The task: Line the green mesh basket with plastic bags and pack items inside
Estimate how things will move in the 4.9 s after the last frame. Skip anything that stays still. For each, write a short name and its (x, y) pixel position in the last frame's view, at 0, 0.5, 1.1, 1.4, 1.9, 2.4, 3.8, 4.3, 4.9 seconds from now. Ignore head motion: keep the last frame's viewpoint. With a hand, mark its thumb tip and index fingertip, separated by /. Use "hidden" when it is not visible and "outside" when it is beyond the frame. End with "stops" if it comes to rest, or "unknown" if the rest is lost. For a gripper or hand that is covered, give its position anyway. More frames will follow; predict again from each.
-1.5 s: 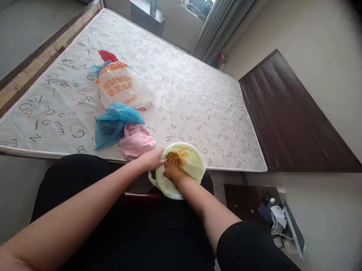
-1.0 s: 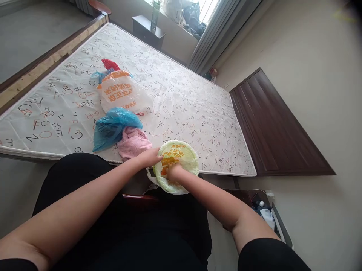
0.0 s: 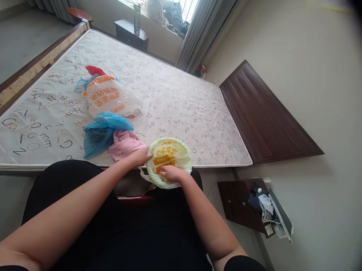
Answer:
green mesh basket: (169, 163) (169, 162) (166, 152) (166, 152) (168, 159) (168, 160) (156, 167) (157, 166) (155, 168)
white plastic bag with orange print: (169, 161) (169, 160) (166, 153) (166, 154) (167, 160) (167, 161) (156, 166) stops
left hand: (153, 154)/(154, 153) (151, 153)/(153, 152) (148, 148)/(150, 147) (148, 148)/(150, 148) (151, 151)/(153, 151) (151, 152)/(153, 150) unknown
right hand: (161, 172)/(160, 172) (152, 168)/(150, 171) (174, 172)/(168, 173) (186, 169)/(181, 159) (182, 149)/(184, 146) (181, 149)/(185, 146) (173, 151)/(172, 146) (166, 153)/(170, 137) (161, 144)/(164, 138)

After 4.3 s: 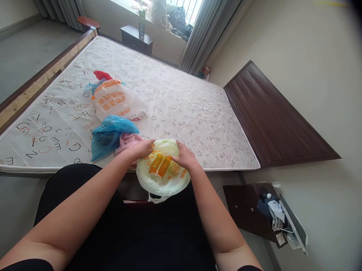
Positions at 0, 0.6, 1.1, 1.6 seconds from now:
left hand: (151, 151)/(155, 143) (159, 149)/(161, 138) (153, 147)/(157, 142) (156, 147)/(156, 142)
right hand: (172, 157)/(176, 140) (167, 147)/(169, 141) (174, 150)/(164, 137) (178, 150)/(179, 149)

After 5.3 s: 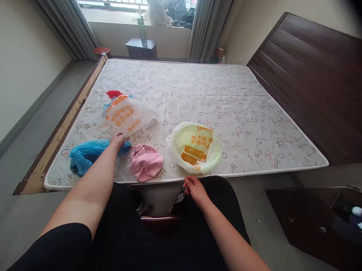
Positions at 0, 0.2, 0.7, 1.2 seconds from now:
left hand: (127, 136)/(125, 135) (125, 135)/(124, 135) (121, 124)/(120, 127) unknown

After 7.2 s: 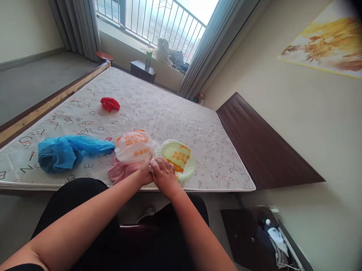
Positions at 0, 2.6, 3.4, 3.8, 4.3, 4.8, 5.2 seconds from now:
white plastic bag with orange print: (178, 160) (174, 169) (172, 170) (171, 167) (176, 161) stops
small crumpled blue plastic bundle: hidden (166, 179) (166, 179) (164, 171) (172, 163) (170, 164) (170, 165)
left hand: (154, 151)/(161, 160) (169, 165)/(171, 158) (161, 162)/(161, 163) (158, 158)/(157, 160) (151, 146)/(154, 150) (142, 139)/(145, 144) (139, 134)/(150, 135)
right hand: (152, 173)/(148, 164) (181, 174)/(180, 172) (183, 176)/(187, 176) (198, 177)/(199, 180) (214, 180)/(215, 183) (216, 176)/(216, 179) (226, 169)/(226, 171)

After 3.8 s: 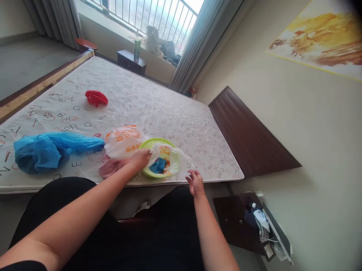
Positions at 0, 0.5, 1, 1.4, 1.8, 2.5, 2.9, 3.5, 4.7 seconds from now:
white plastic bag with orange print: (165, 161) (170, 156) (168, 156) (169, 154) (174, 159) (164, 166) (172, 162) (172, 164) (161, 169)
small crumpled blue plastic bundle: (158, 165) (165, 156) (162, 157) (163, 158) (164, 160) hidden hidden hidden hidden
left hand: (151, 153)/(151, 155) (144, 141)/(146, 145) (134, 134)/(137, 139) (130, 129)/(142, 130) (143, 133)/(148, 128) (159, 161)/(162, 163) (163, 159)/(165, 151) (171, 155)/(166, 156) (174, 174)/(165, 176)
right hand: (191, 170)/(193, 173) (206, 172)/(207, 174) (208, 168)/(208, 170) (218, 160)/(217, 162) (213, 158)/(213, 163) (162, 156)/(157, 152) (184, 151)/(183, 150) (178, 152)/(178, 149) (163, 154)/(164, 153)

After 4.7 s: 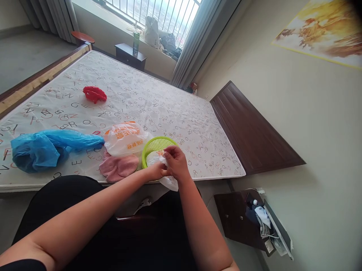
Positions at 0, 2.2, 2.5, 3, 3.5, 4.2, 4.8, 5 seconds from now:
white plastic bag with orange print: (162, 167) (164, 170) (163, 170) (164, 173) (166, 168) (167, 154) (162, 156) (164, 155)
left hand: (175, 173)/(167, 175) (166, 165)/(168, 166) (165, 163)/(166, 165) (167, 166)/(167, 168) (164, 162)/(171, 163) (156, 165)/(156, 171) unknown
right hand: (164, 152)/(165, 151) (169, 159)/(165, 159) (166, 158)/(163, 157) (165, 161)/(163, 162) (175, 154)/(177, 155) (195, 150)/(198, 154) (183, 158)/(183, 158) (185, 156)/(185, 156)

